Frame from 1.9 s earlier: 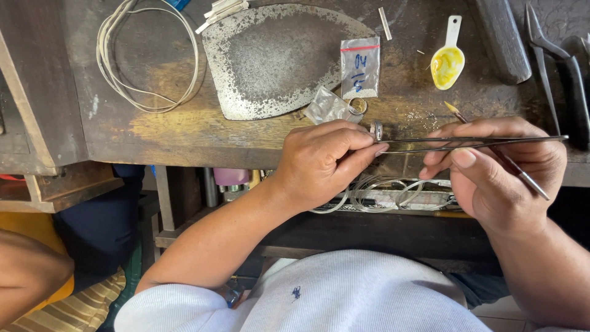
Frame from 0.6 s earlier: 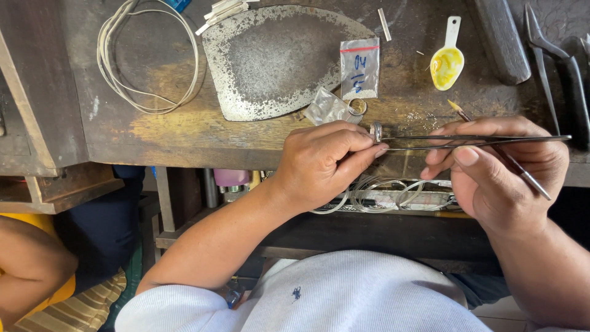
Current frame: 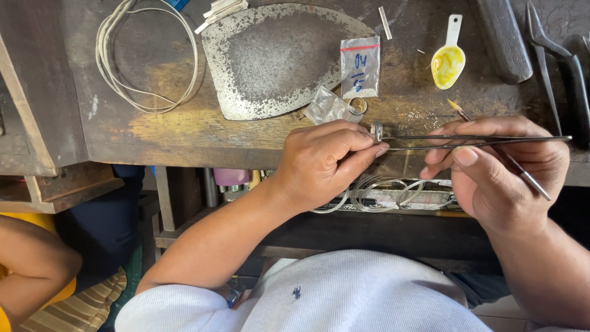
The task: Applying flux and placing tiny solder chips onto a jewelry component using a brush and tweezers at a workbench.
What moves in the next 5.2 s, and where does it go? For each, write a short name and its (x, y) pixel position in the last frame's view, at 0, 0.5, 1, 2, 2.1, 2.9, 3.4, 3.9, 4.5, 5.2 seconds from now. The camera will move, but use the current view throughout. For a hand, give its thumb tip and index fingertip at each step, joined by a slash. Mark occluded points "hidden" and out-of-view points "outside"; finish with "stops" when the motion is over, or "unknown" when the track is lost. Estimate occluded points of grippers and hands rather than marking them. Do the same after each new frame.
long metal tweezers: (478, 141) (478, 140) (478, 141) (480, 142) (480, 142) (486, 142) (476, 144) (482, 143) (481, 143) (512, 153)
thin flux brush: (501, 150) (501, 150) (501, 150) (502, 151) (502, 152) (510, 150) (500, 151) (507, 150) (505, 151) (531, 169)
left hand: (384, 147)/(368, 150) (386, 147)/(370, 152) (385, 147)/(367, 152) (386, 146)/(368, 151) (385, 148)/(368, 151) (375, 143)/(375, 138) (376, 142)/(373, 139) (374, 143)/(373, 139) (376, 142)/(373, 139) (374, 140)/(368, 142)
right hand: (460, 152)/(457, 133) (460, 153)/(457, 134) (460, 153)/(457, 134) (461, 154)/(460, 134) (460, 155)/(459, 134) (472, 159)/(467, 134) (458, 161)/(455, 139) (466, 159)/(464, 135) (465, 158)/(463, 135) (478, 160)/(489, 144)

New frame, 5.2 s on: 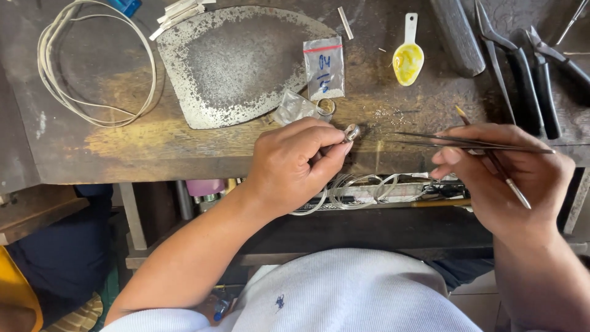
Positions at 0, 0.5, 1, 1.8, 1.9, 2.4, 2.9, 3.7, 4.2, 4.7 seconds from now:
long metal tweezers: (475, 144) (493, 168) (494, 154) (486, 134) (462, 135) (441, 144) (440, 151) (435, 150) (437, 151) (443, 149)
thin flux brush: (493, 158) (508, 186) (515, 183) (513, 140) (489, 138) (466, 146) (461, 154) (458, 155) (460, 154) (469, 151)
silver ring: (350, 133) (355, 136) (363, 140) (360, 143) (360, 142) (358, 137) (350, 135) (350, 136) (351, 135) (357, 141)
left hand: (346, 140)/(340, 143) (348, 142)/(343, 145) (350, 147)/(350, 144) (353, 149)/(352, 143) (353, 149)/(352, 143) (351, 146)/(350, 140) (362, 150)/(343, 158) (362, 152)/(342, 156) (359, 148)/(343, 152) (345, 138)/(346, 137)
right hand: (445, 153)/(454, 136) (472, 170)/(475, 160) (483, 156)/(476, 159) (475, 148)/(459, 124) (460, 150)/(445, 126) (438, 161)/(426, 135) (436, 168)/(426, 142) (430, 169)/(420, 143) (435, 169)/(426, 143) (443, 167)/(433, 142)

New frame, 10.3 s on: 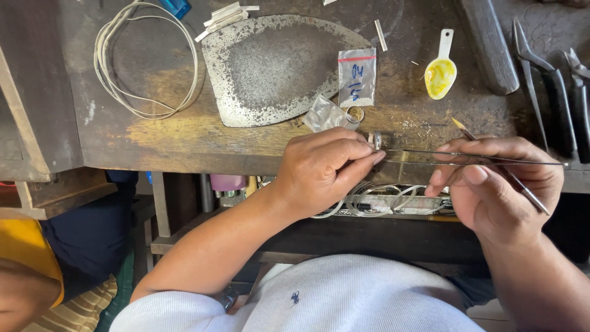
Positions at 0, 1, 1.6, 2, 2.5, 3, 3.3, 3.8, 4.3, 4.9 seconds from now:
long metal tweezers: (476, 160) (472, 163) (463, 162) (462, 162) (465, 166) (464, 164) (464, 164) (502, 160) (530, 152) (545, 150)
thin flux brush: (501, 167) (497, 169) (489, 167) (488, 168) (489, 170) (488, 169) (488, 169) (517, 167) (553, 161) (558, 127)
silver ring: (375, 141) (383, 147) (381, 149) (381, 149) (382, 147) (383, 146) (383, 146) (382, 144) (351, 117) (347, 116)
left hand: (383, 153)/(368, 159) (372, 151)/(373, 148) (370, 150)/(373, 147) (370, 149)/(373, 146) (373, 152)/(371, 147) (373, 152)/(371, 148) (372, 151)/(371, 148) (373, 150)/(368, 149) (342, 131)/(341, 120) (341, 133)/(336, 121)
right hand: (471, 175)/(465, 147) (467, 178)/(460, 152) (458, 177)/(454, 152) (457, 178)/(454, 153) (460, 182)/(454, 156) (457, 181)/(454, 154) (457, 181)/(454, 154) (489, 172)/(482, 146) (520, 168)/(509, 143) (584, 149)/(545, 137)

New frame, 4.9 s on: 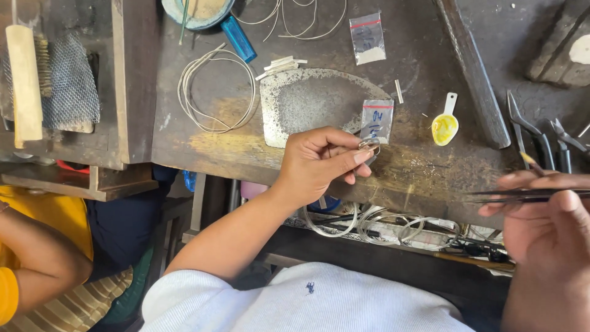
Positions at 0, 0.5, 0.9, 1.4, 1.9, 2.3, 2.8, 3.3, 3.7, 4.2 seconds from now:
long metal tweezers: (533, 196) outside (546, 213) (514, 189) (373, 152) (410, 160) (540, 150) (493, 130) (494, 137) (468, 175)
thin flux brush: (544, 177) (554, 204) (564, 228) (530, 198) (397, 158) (430, 165) (549, 155) (510, 141) (514, 149) (487, 186)
silver ring: (369, 147) (375, 150) (378, 151) (347, 123) (342, 143) (362, 182) (369, 181) (373, 182) stops
silver ring: (374, 147) (374, 147) (374, 147) (374, 147) (374, 147) (384, 172) stops
tiny silver wire piece: (425, 115) (425, 115) (425, 115) (425, 115) (425, 115) (425, 115) (425, 115) (425, 115) (414, 135) hidden
left hand: (363, 159)/(360, 149) (372, 158)/(371, 156) (371, 156)/(370, 154) (340, 129)/(339, 123) (340, 136)/(342, 128) (365, 178)/(373, 172) (367, 173)/(376, 170) (374, 173)/(379, 172) stops
right hand: (564, 197)/(534, 185) outside (521, 199)/(529, 199) (497, 190)/(491, 173) (379, 158)/(372, 148) (390, 176)/(386, 181) (533, 151)/(497, 135) (459, 128)/(474, 121) (465, 142)/(475, 131) (435, 178)/(447, 169)

